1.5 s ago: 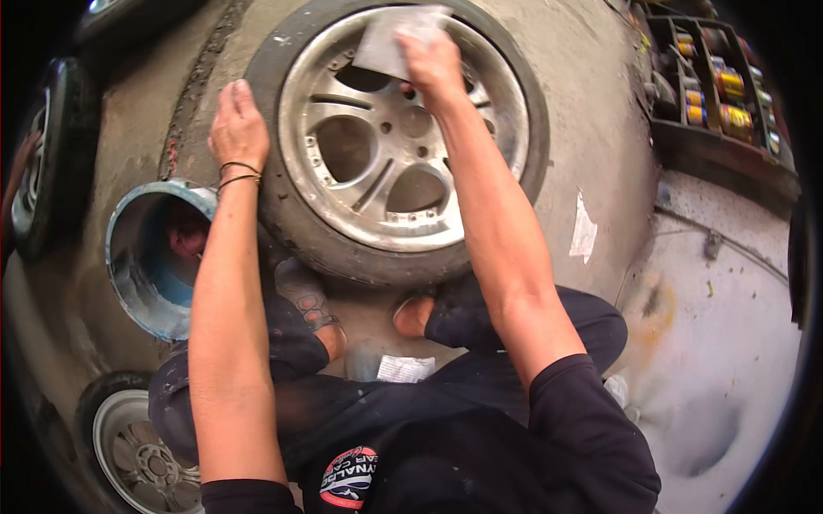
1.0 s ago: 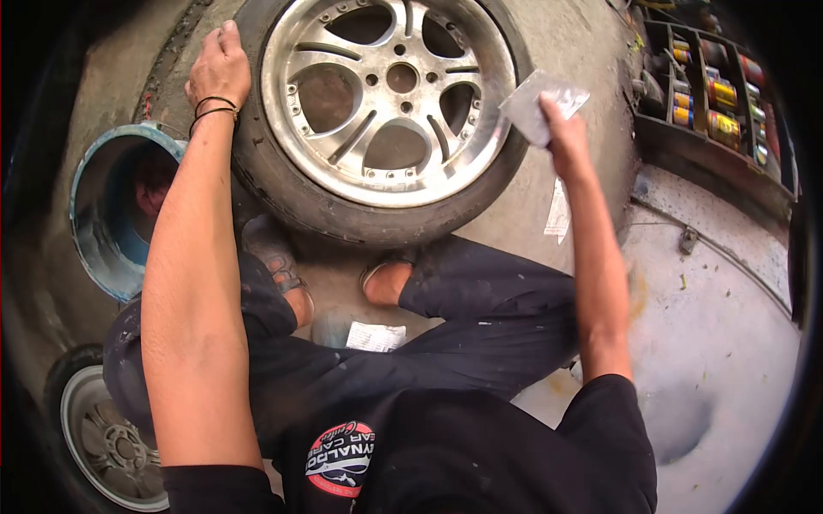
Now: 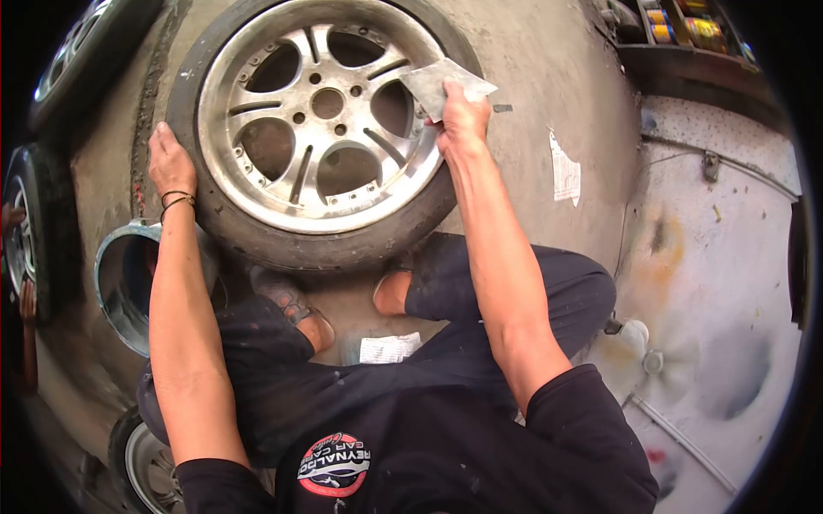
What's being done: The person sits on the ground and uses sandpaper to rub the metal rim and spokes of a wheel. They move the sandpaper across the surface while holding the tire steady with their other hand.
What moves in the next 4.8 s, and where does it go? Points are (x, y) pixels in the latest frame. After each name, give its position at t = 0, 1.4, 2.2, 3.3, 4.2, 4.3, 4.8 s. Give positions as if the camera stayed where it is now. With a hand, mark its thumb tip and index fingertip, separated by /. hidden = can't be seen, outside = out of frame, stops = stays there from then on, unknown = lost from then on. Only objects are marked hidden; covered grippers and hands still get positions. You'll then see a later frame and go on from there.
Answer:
grey sandpaper sheet: (445, 85) (422, 109) (418, 84) (397, 45) (352, 30) outside (460, 66)
right hand: (446, 79)/(445, 77) (439, 128)/(421, 98) (435, 96)/(415, 75) (410, 51)/(390, 36) (381, 32)/(342, 19) (406, 17)/(401, 9) (437, 72)/(445, 72)

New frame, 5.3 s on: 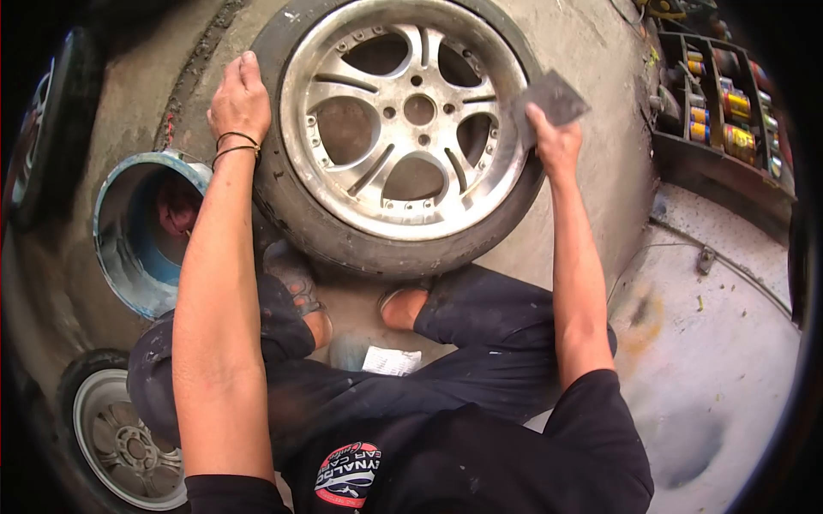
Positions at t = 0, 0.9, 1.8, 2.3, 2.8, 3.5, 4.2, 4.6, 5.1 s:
grey sandpaper sheet: (548, 105) (540, 73) (533, 41) (521, 58) (495, 38) (497, 28) outside (447, 1) (425, 0)
right hand: (532, 106)/(538, 97) (515, 69)/(522, 71) (509, 56)/(520, 65) (506, 68)/(515, 60) (483, 49)/(499, 54) (485, 39)/(500, 41) outside (456, 12)/(429, 5) (434, 21)/(423, 9)

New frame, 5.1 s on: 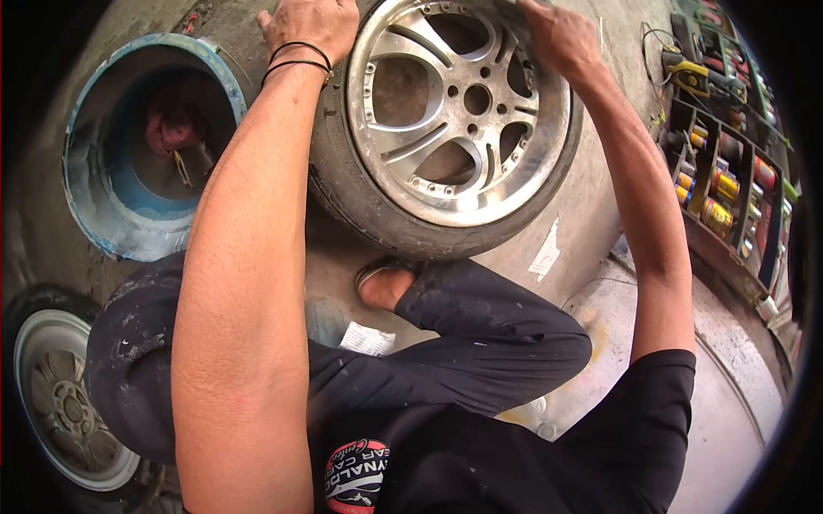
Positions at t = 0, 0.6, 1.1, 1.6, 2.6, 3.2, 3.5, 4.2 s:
grey sandpaper sheet: (530, 8) (550, 40) (559, 129) (557, 111) (558, 134) (561, 110) (548, 86) (554, 72)
right hand: (528, 28)/(523, 13) (564, 61)/(564, 47) (572, 128)/(569, 120) (569, 116)/(568, 109) (553, 133)/(562, 129) (558, 103)/(565, 95) (551, 92)/(557, 82) (549, 73)/(560, 64)

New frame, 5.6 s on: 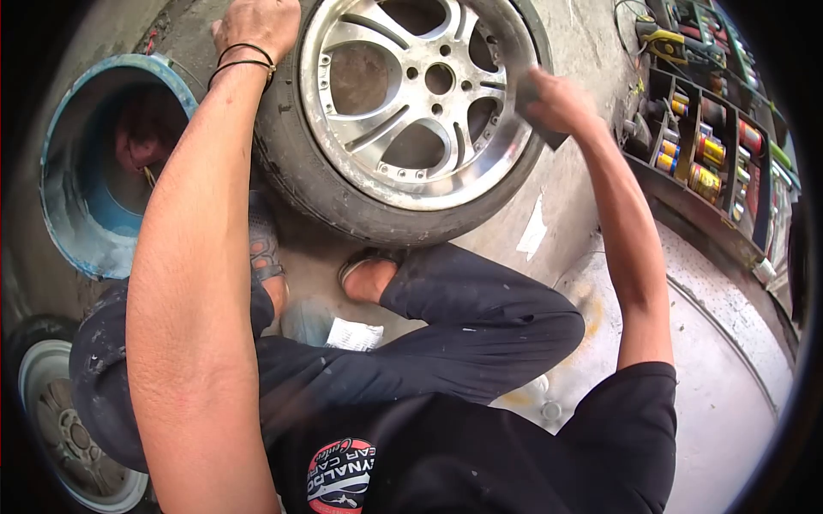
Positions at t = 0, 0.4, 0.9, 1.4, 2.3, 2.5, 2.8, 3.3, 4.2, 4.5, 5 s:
grey sandpaper sheet: (539, 111) (551, 93) (589, 163) (580, 192) (586, 201) (584, 206) (593, 214) (585, 209) (415, 131) (413, 105) (416, 90)
left hand: outside outside outside (657, 252)/(640, 197) outside (274, 482)/(264, 469) outside/(387, 506) (463, 501)/(448, 498) (307, 21)/outside stops
right hand: (533, 99)/(536, 73) (551, 96)/(558, 70) (590, 168)/(618, 142) (583, 192)/(603, 167) (588, 203)/(613, 182) (588, 206)/(613, 186) (597, 220)/(620, 192) (594, 203)/(620, 179) (421, 128)/(426, 123) (417, 99)/(426, 102) (418, 93)/(427, 98)

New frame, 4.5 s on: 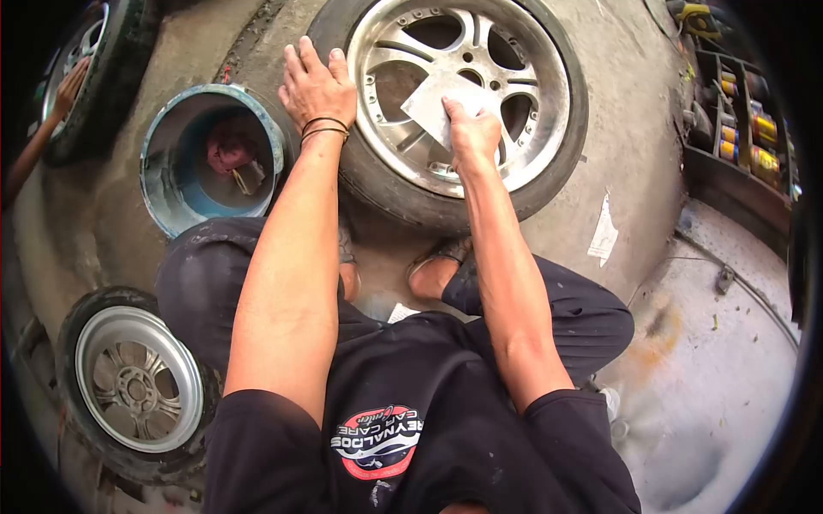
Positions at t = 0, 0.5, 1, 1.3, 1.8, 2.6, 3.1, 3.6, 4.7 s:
grey sandpaper sheet: (446, 107) (446, 94) (437, 78) (437, 87) (453, 108) (458, 83) (459, 82) (469, 72) (484, 85)
right hand: (447, 101)/(459, 104) (446, 96)/(459, 100) (438, 78)/(451, 86) (442, 88)/(452, 100) (452, 100)/(461, 107) (460, 84)/(472, 91) (459, 78)/(473, 86) (468, 74)/(479, 87) (486, 80)/(497, 94)

